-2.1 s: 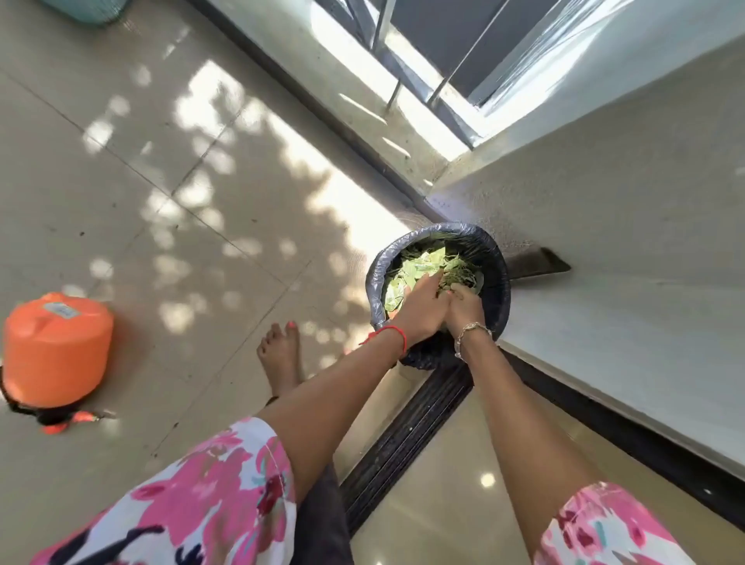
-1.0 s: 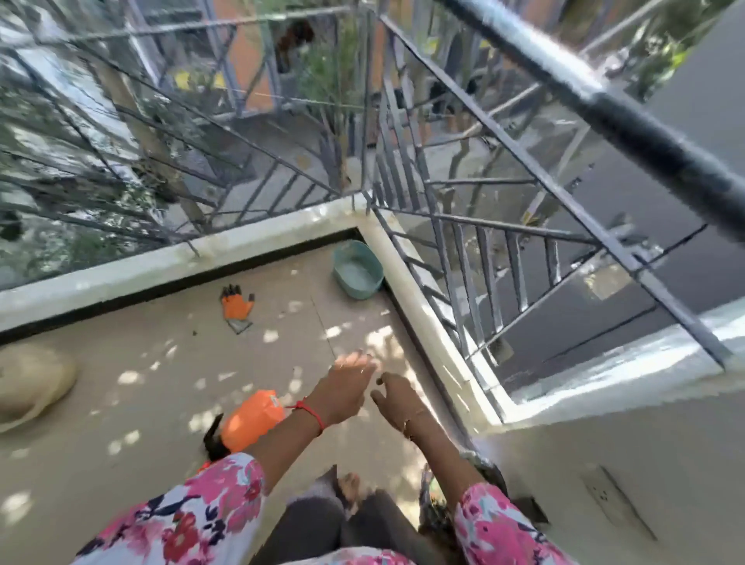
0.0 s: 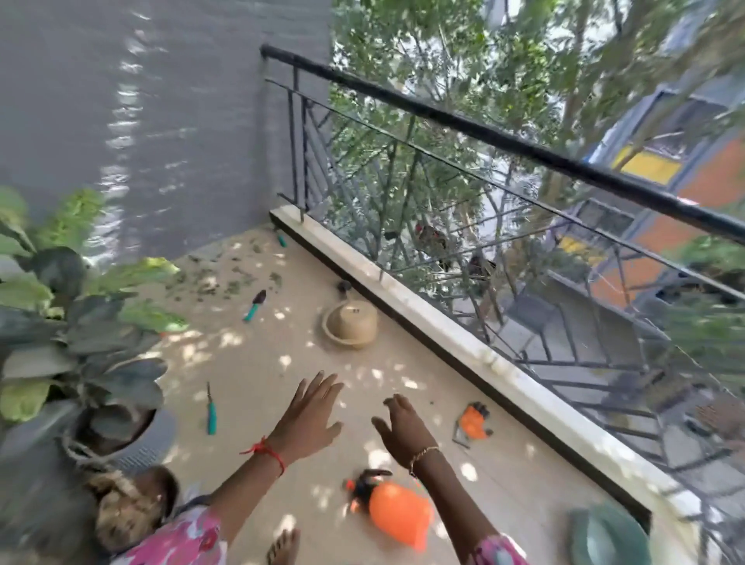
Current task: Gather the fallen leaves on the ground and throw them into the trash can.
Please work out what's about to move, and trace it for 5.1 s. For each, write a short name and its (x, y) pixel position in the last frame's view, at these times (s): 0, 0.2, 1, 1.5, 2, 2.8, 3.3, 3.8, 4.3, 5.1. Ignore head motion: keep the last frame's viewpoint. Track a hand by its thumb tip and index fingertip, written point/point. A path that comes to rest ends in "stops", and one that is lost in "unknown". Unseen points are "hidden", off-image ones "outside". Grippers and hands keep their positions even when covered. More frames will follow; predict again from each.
large pile of green leaves: (239, 282) (239, 282) (239, 282) (239, 282) (239, 282) (239, 282) (251, 275) (251, 271) (244, 276) (250, 279)
left hand: (343, 412)/(344, 371) (290, 364)/(291, 328) (227, 255)/(220, 244) (206, 219)/(202, 224) (223, 206)/(220, 210) (251, 290)/(249, 287) (253, 276)/(248, 270) (251, 272)/(246, 267) (234, 263)/(229, 261) (234, 263)/(228, 258)
right hand: (373, 412)/(383, 396) (324, 365)/(335, 353) (247, 231)/(259, 235) (229, 197)/(236, 196) (254, 205)/(258, 204) (272, 291)/(282, 285) (255, 271)/(259, 263) (259, 259)/(266, 255) (248, 266)/(250, 262) (244, 244)/(246, 244)

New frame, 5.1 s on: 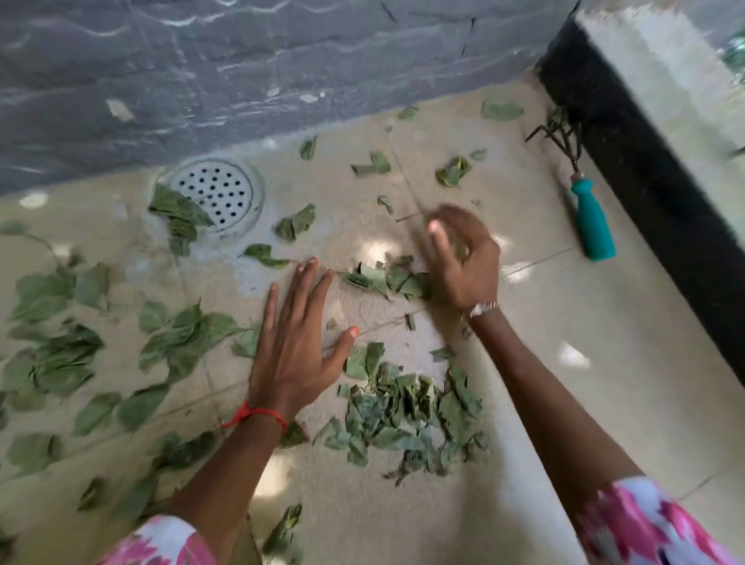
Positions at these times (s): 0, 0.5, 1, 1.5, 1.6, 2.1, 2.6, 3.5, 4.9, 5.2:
left hand: (353, 324)/(327, 268) (350, 326)/(323, 274) (349, 321)/(321, 264) (351, 325)/(329, 275) (351, 328)/(329, 279) (354, 319)/(324, 283) (360, 321)/(328, 285) (353, 321)/(325, 281) (381, 207)/(354, 148) (385, 204)/(364, 154)
right hand: (430, 221)/(431, 207) (430, 191)/(425, 190) (363, 198)/(376, 163) (446, 153)/(463, 141) (462, 144)/(483, 131) (442, 153)/(445, 164) (521, 106)/(544, 115) (479, 133)/(472, 128) (404, 194)/(426, 154) (404, 132)/(388, 135)

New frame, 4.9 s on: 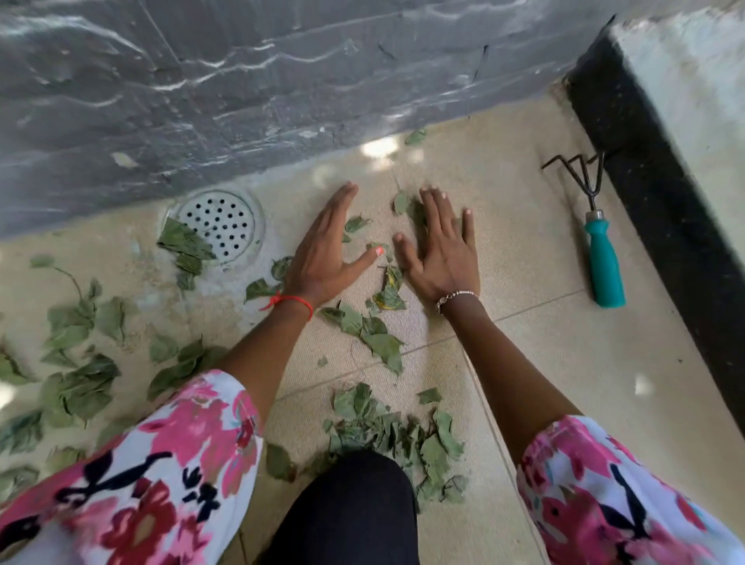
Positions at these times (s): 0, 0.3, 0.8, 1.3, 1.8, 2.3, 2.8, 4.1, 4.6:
large pile of green leaves: (396, 437) (396, 437) (396, 437) (396, 437) (363, 414) (358, 425) (321, 445) (275, 482) (225, 522)
left hand: (378, 244)/(352, 184) (380, 244)/(363, 189) (375, 238)/(361, 186) (372, 235)/(366, 198) (330, 366)/(323, 386) (242, 365)/(207, 322) (166, 415)/(144, 365) (169, 503)/(180, 436) (70, 517)/(122, 480)
right hand: (402, 232)/(428, 187) (402, 174)/(389, 169) (384, 177)/(382, 154) (371, 229)/(375, 192) (333, 378)/(318, 353) (283, 334)/(294, 289) (215, 370)/(227, 315) (359, 490)/(387, 429) outside/(180, 540)

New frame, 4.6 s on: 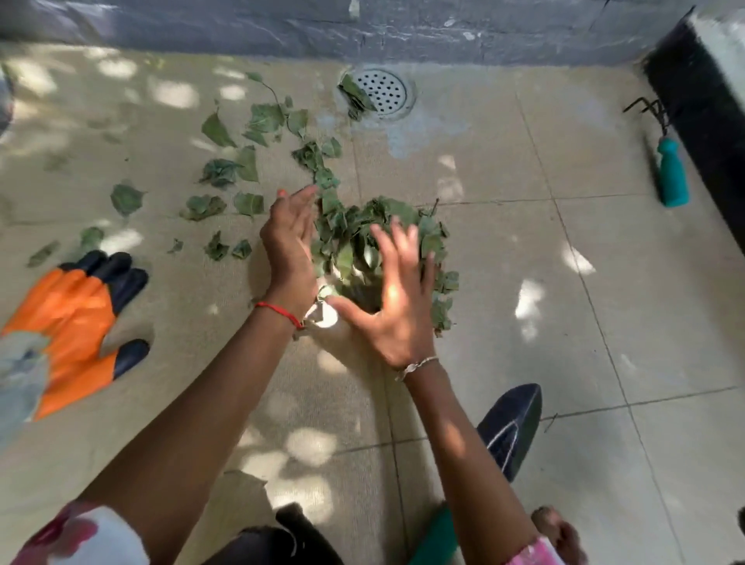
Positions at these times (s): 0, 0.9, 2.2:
large pile of green leaves: (378, 256) (384, 260) (372, 271)
left hand: (288, 197)/(322, 192) (248, 242)/(269, 229) (372, 236)/(376, 215)
right hand: (327, 294)/(372, 223) (314, 282)/(359, 233) (324, 308)/(400, 233)

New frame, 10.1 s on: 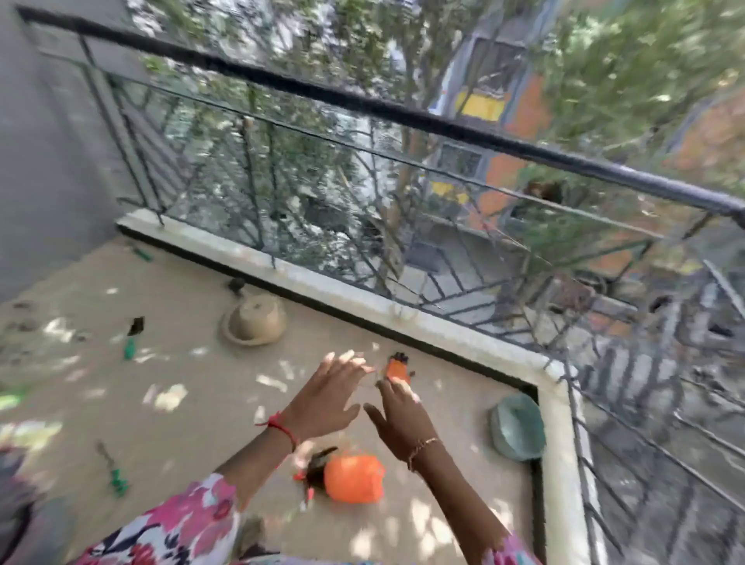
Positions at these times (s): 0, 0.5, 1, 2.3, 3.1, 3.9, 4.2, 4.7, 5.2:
left hand: (354, 431)/(367, 385) (185, 366)/(182, 328) (123, 294)/(110, 294) (5, 238)/outside (24, 387)/(1, 383) outside (11, 359)/outside outside (22, 344)/(2, 344)
right hand: (363, 401)/(375, 385) (180, 330)/(199, 316) (119, 268)/(130, 262) (13, 236)/(16, 238) (39, 363)/(32, 363) (34, 366)/(28, 363) (35, 345)/(33, 343) (56, 336)/(74, 327) (64, 318)/(72, 311)

